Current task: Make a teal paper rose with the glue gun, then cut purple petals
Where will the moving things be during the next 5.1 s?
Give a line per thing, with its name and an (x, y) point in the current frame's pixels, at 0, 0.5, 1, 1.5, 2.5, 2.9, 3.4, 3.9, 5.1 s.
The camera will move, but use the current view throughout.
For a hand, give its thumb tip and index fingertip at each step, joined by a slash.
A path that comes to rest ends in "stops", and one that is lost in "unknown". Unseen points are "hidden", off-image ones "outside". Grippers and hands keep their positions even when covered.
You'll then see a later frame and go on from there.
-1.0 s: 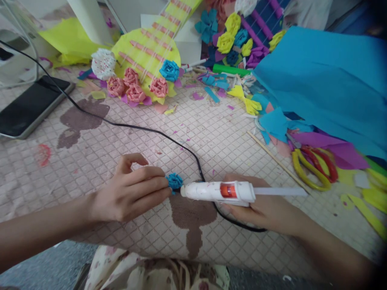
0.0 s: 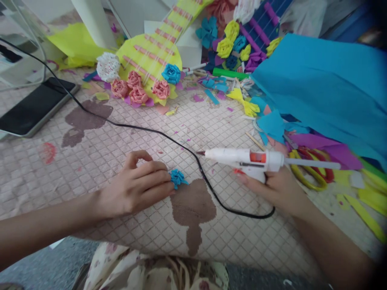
white hot glue gun: (245, 160) (254, 136) (261, 138) stops
left hand: (171, 189)/(173, 188) (175, 185)/(175, 185) (176, 185)/(175, 186) (176, 186)/(175, 185) (172, 187)/(174, 188) (173, 185)/(172, 185) (173, 183)/(178, 172) stops

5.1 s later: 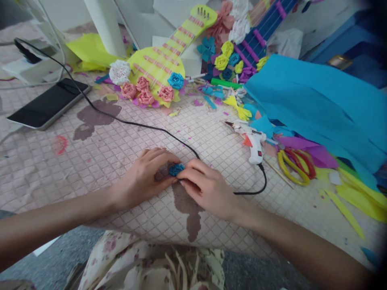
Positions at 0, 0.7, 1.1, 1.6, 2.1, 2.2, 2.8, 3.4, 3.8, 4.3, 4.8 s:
right hand: (184, 181)/(177, 182) (183, 182)/(179, 184) (184, 183)/(179, 184) (184, 180)/(180, 181) (185, 182)/(181, 181) (185, 182)/(181, 183) (185, 181)/(182, 184) (187, 181)/(182, 180) (191, 183)/(186, 188) (186, 182)/(184, 186) (186, 182)/(183, 185)

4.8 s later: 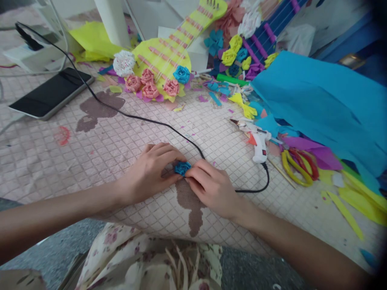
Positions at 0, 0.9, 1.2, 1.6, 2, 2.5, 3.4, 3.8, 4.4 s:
left hand: (179, 173)/(185, 164) (179, 171)/(186, 166) (179, 171)/(185, 165) (180, 173)/(186, 164) (180, 172)/(183, 175) (181, 173)/(180, 178) (178, 170)/(187, 170) stops
right hand: (189, 178)/(186, 180) (190, 175)/(187, 175) (190, 176)/(188, 174) (191, 176)/(188, 177) (190, 176)/(187, 179) (190, 175)/(188, 178) (191, 176)/(188, 177) (191, 176)/(188, 175) (195, 174)/(190, 171)

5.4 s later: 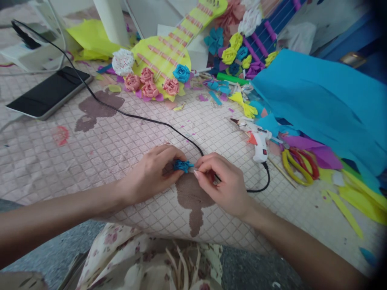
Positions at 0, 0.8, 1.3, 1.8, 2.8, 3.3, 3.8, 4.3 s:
teal paper rose: (183, 166) (182, 166) (182, 165) (182, 164) (174, 157) (174, 157) (184, 155) (192, 155)
left hand: (178, 170)/(185, 163) (179, 172)/(187, 163) (173, 169)/(192, 160) (183, 173)/(189, 153) (182, 141)/(188, 137) (179, 146)/(186, 143) (165, 130)/(169, 125) (176, 147)/(176, 144)
right hand: (199, 173)/(200, 178) (208, 164)/(207, 160) (203, 167)/(195, 170) (207, 164)/(200, 166) (217, 154)/(216, 153) (176, 168)/(180, 153) (189, 161)/(184, 146) (199, 159)/(188, 147)

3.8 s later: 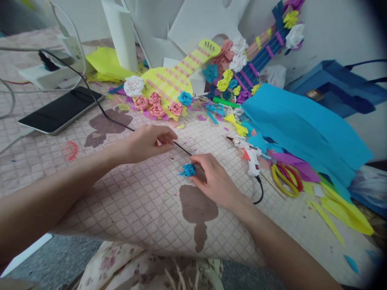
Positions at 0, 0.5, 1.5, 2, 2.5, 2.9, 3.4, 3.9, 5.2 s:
teal paper rose: (189, 170) (196, 170) stops
left hand: (173, 147)/(175, 143) (182, 163)/(182, 160) (188, 168)/(192, 161) (189, 169)/(194, 163) (188, 168)/(193, 163) (188, 169)/(193, 163) (186, 169)/(192, 162) (187, 172)/(197, 161) (186, 142)/(179, 151)
right hand: (193, 176)/(189, 162) (202, 174)/(193, 163) (197, 177)/(192, 167) (196, 176)/(192, 167) (196, 177)/(191, 167) (196, 177)/(192, 167) (197, 176)/(193, 167) (197, 177)/(192, 168) (228, 155)/(223, 145)

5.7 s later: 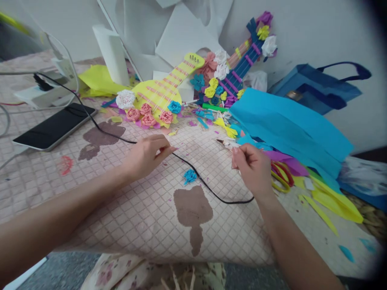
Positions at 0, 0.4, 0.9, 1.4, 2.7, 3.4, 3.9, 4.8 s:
white hot glue gun: (230, 146) (230, 146) (230, 146) (246, 150) (209, 126) (218, 121) (216, 127) (216, 130)
teal paper rose: (190, 176) (190, 175) (188, 174) (181, 172) (177, 178) stops
left hand: (174, 149)/(172, 153) (176, 177)/(204, 174) (183, 176)/(199, 169) (175, 174)/(191, 164) (175, 182)/(190, 166) (175, 184)/(191, 165) (175, 185)/(190, 165) (179, 185)/(191, 166)
right hand: (235, 149)/(238, 162) (243, 155)/(242, 159) (255, 161)/(257, 165) (247, 160)/(250, 166) (212, 141)/(215, 139) (220, 141)/(221, 138) (224, 142)/(223, 137) (235, 166)/(231, 166)

